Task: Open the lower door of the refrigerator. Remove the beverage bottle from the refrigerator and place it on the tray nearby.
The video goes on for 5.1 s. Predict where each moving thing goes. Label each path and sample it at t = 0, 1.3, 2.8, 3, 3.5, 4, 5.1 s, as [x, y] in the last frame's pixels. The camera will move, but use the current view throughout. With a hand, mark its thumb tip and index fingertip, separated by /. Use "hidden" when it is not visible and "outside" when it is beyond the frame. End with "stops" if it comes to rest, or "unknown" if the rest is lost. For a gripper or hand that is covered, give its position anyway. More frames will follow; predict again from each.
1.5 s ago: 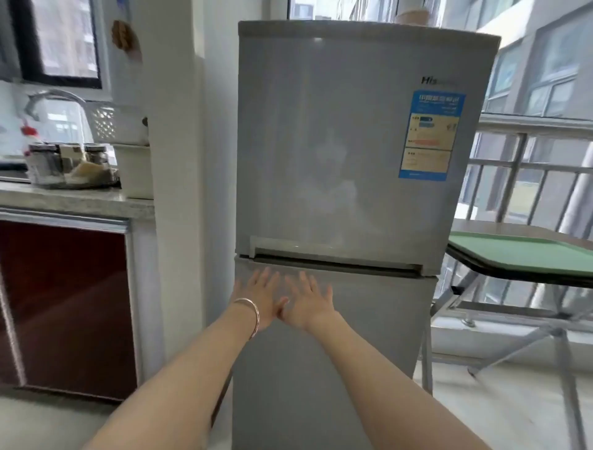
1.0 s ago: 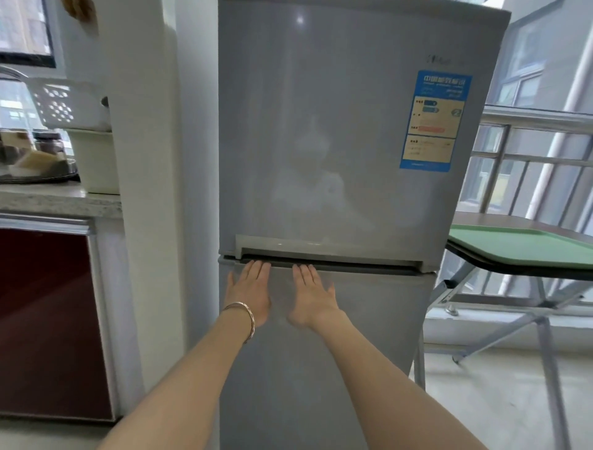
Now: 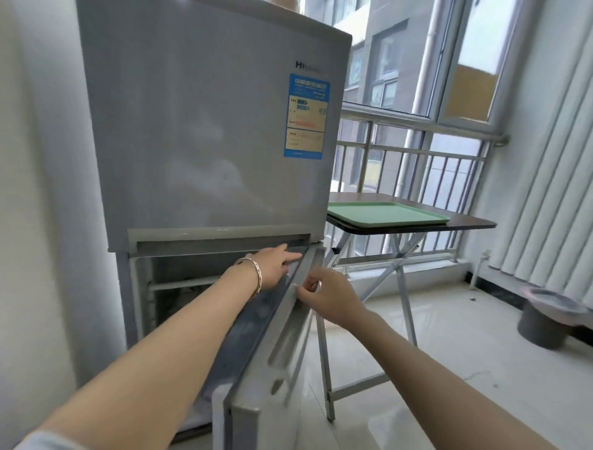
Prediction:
grey lower refrigerator door: [269, 362] [398, 363] [368, 326] stops
white-capped bottle with green neck band: hidden [281, 292] [267, 292] [268, 290] [305, 261] [366, 176] [345, 179]
left hand: [286, 264]/[302, 253] [363, 268]/[358, 249] [247, 315]/[246, 305] [256, 311]/[253, 292] [318, 267]/[313, 260] [391, 176]/[364, 163] [350, 177]/[348, 186]
right hand: [297, 289]/[308, 298] [380, 270]/[383, 256] [263, 296]/[269, 292] [265, 288]/[270, 280] [310, 227]/[316, 206] [364, 204]/[371, 188] [352, 187]/[353, 188]

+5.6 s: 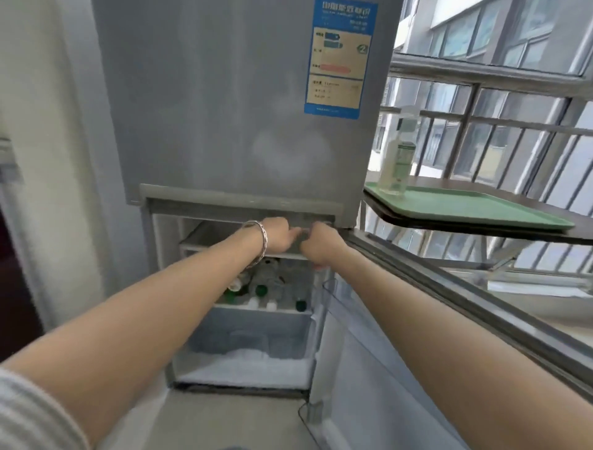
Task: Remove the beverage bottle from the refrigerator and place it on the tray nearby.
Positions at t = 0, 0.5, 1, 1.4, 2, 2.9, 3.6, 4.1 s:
green-capped water bottle with green and white label: [266, 276] [266, 276] [263, 276] [255, 273] [347, 170] [433, 153] [438, 145] [433, 149]
left hand: [301, 227]/[282, 245] [256, 286]/[250, 287] [263, 282]/[260, 287] [256, 257]/[246, 262] [418, 81]/[395, 81] [432, 145]/[438, 172] [435, 143]/[425, 179] [291, 235]/[274, 256]
right hand: [306, 244]/[309, 243] [264, 302]/[270, 276] [274, 314]/[282, 279] [263, 306]/[274, 270] [338, 218]/[351, 194] [415, 177]/[433, 171] [408, 175]/[416, 184] [268, 268]/[268, 261]

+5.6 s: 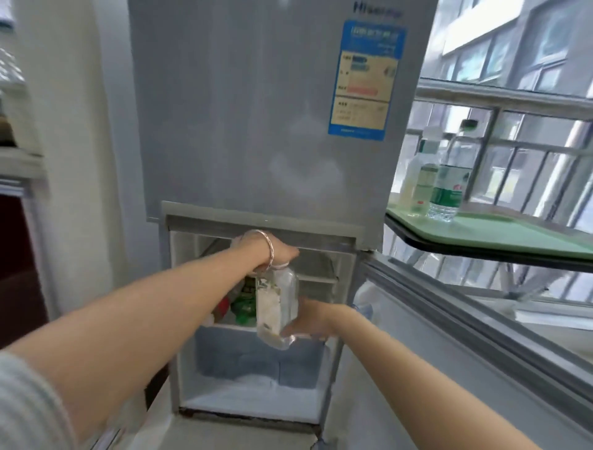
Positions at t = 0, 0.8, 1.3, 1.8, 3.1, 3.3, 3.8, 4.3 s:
white-capped bottle with pale yellow label: [276, 304] [503, 170] [498, 183] [488, 177] hidden hidden hidden [483, 186]
red-capped water bottle with red label: hidden hidden hidden hidden [226, 285] [228, 286] [218, 287] [303, 290]
left hand: [297, 253]/[272, 264] [545, 102]/[471, 127] [499, 173]/[487, 196] [494, 183]/[487, 203] [235, 302]/[226, 305] [237, 294]/[227, 303] [216, 290]/[217, 293] [350, 209]/[320, 210]
right hand: [280, 334]/[285, 307] [470, 213]/[516, 189] [460, 208]/[509, 198] [474, 199]/[507, 193] [256, 316]/[257, 314] [261, 322]/[262, 315] [255, 320]/[259, 308] [302, 344]/[283, 318]

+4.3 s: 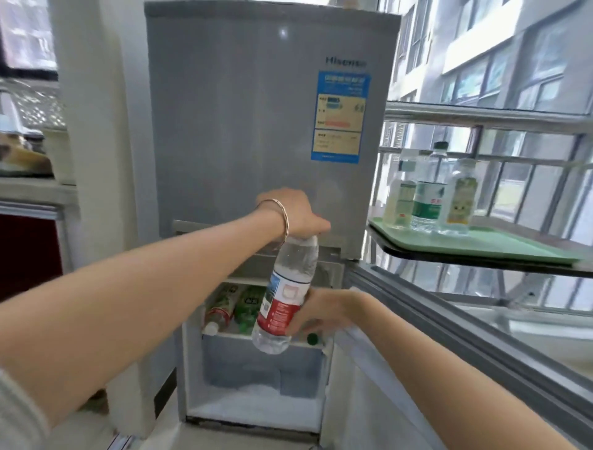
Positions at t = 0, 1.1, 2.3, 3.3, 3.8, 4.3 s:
red-capped water bottle with red label: [285, 289] [407, 184] [406, 194] stops
ribbed clear bottle with dark green cap: [314, 336] hidden hidden [300, 307] [303, 303] [406, 192]
left hand: [325, 222]/[299, 224] [403, 192]/[398, 195] [297, 321]/[292, 332] [284, 324]/[287, 318] [314, 285]/[317, 275] [441, 163]/[419, 150]
right hand: [287, 338]/[273, 317] [393, 213]/[395, 211] [292, 339]/[298, 332] [298, 319]/[296, 300] [302, 251]/[311, 232] [384, 229]/[412, 211]

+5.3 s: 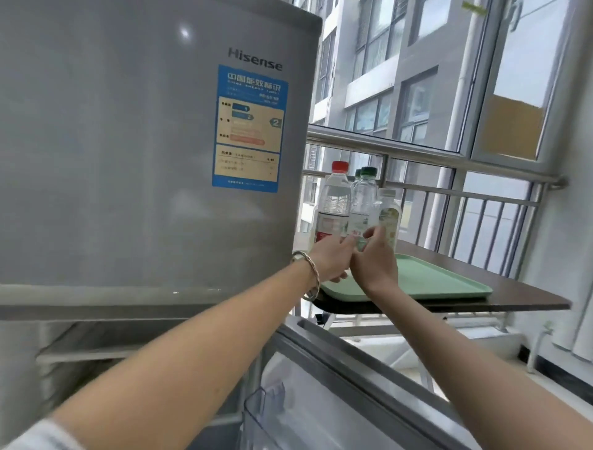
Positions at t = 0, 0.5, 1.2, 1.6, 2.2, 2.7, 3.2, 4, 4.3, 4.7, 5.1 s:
white-capped water bottle with red and white label: [180, 420] [180, 420] [186, 395] [191, 392] [161, 428] [301, 253] [358, 211] [351, 228] stops
left hand: [354, 237]/[352, 259] [199, 368]/[188, 397] [189, 422]/[183, 423] [196, 412]/[189, 427] [194, 342]/[182, 344] [379, 162]/[329, 178] [356, 238]/[352, 237] [222, 374]/[220, 395] [157, 427]/[157, 445] [179, 420]/[158, 429] [153, 396]/[152, 399]
right hand: [349, 245]/[364, 239] [184, 392]/[201, 376] [191, 449]/[208, 417] outside/[199, 432] outside/[166, 425] [257, 302]/[292, 273] [341, 248]/[345, 240] [238, 346]/[233, 343] [186, 401]/[186, 386] [178, 448]/[185, 422] [179, 442]/[188, 395]

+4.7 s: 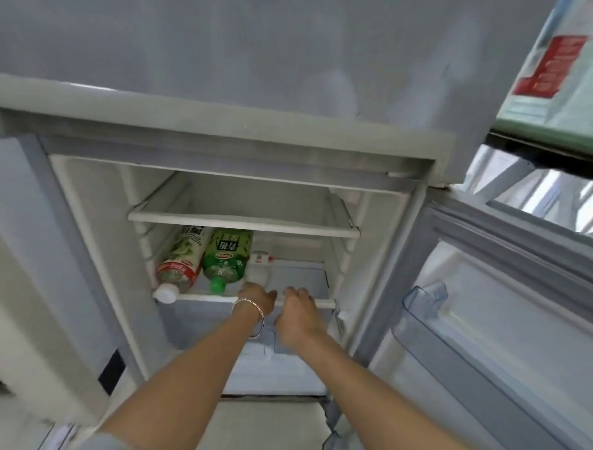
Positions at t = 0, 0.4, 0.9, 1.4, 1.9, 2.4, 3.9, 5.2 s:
white-capped water bottle with red and white label: [258, 272] [254, 262] [279, 325] hidden outside outside hidden hidden
left hand: [275, 293]/[254, 297] [251, 267]/[249, 269] [346, 212]/[312, 212] unknown
right hand: [281, 319]/[284, 297] [285, 315]/[288, 272] [276, 338]/[299, 280] outside outside outside [255, 327]/[261, 275] outside

